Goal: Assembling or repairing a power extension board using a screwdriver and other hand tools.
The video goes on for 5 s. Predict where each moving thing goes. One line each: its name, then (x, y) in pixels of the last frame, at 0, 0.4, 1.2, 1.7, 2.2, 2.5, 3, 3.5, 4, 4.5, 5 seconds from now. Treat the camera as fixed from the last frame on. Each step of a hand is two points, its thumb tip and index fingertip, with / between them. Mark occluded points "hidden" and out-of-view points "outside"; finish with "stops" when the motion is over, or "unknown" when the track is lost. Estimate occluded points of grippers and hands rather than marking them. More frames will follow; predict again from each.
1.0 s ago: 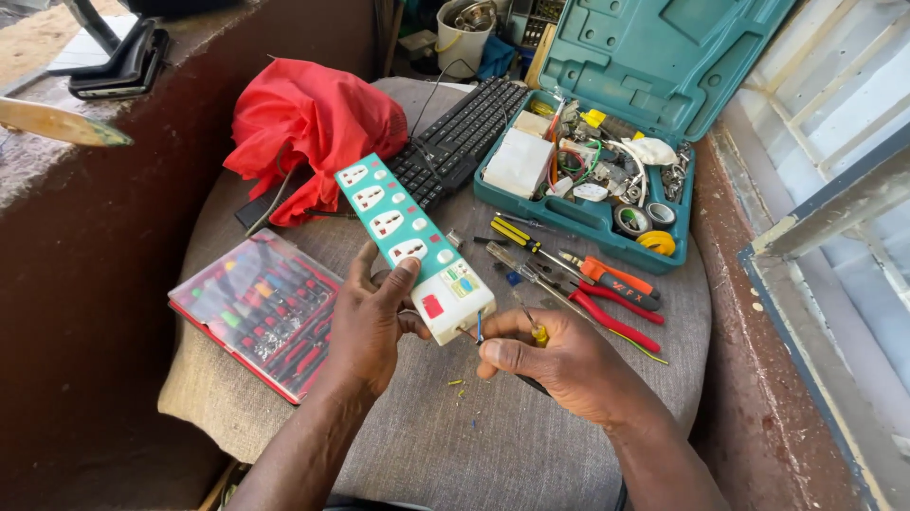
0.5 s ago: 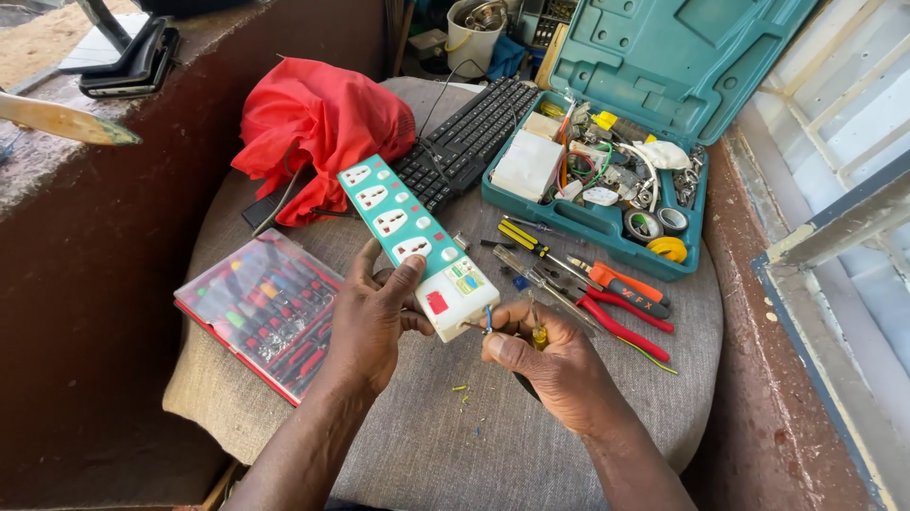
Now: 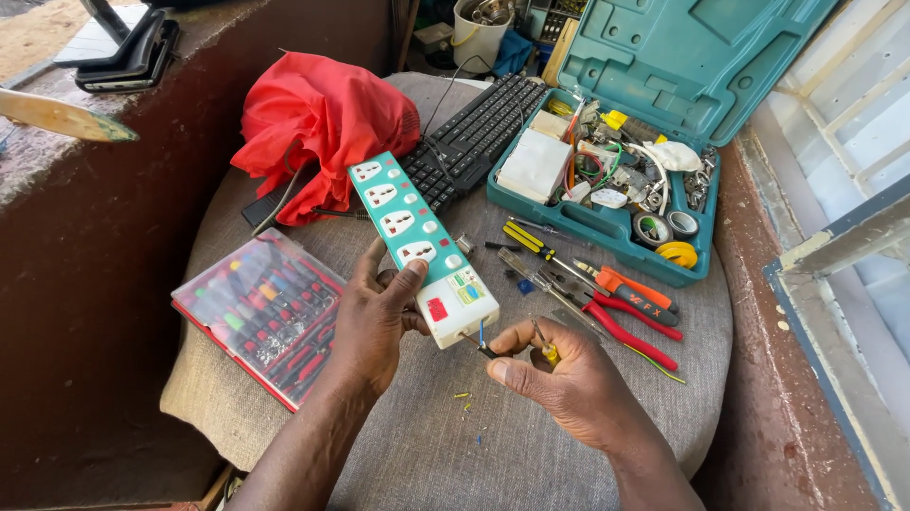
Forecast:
teal and white power strip: (422, 247) (430, 245) (443, 250) (398, 221) (358, 264) (356, 266) (351, 261) (340, 273) (337, 286) (332, 291) (326, 307)
small yellow-handled screwdriver: (547, 349) (563, 333) (561, 302) (534, 313) (492, 296) (477, 295) (483, 291) (472, 311) (468, 314) (470, 317) (461, 325)
black power cable: (498, 358) (527, 379) (537, 376) (537, 381) (511, 367) (512, 366) (520, 366) (511, 371) (501, 375) (492, 379) (492, 390)
left hand: (418, 261)/(389, 234) (412, 249)/(409, 229) (411, 230)/(421, 221) (428, 275)/(360, 211) (347, 275)/(353, 261) (353, 284)/(353, 270) (369, 282)/(355, 263) (370, 285)/(332, 258) (318, 264)/(302, 247) (278, 260)/(274, 245) (239, 252)/(233, 239)
right hand: (495, 367)/(495, 353) (525, 329)/(504, 330) (503, 309)/(488, 254) (490, 311)/(466, 269) (452, 305)/(439, 297) (438, 299)/(437, 318) (437, 311)/(436, 297) (421, 335)/(424, 299) (421, 341)/(423, 304) (423, 347)/(425, 309) (412, 361)/(407, 326)

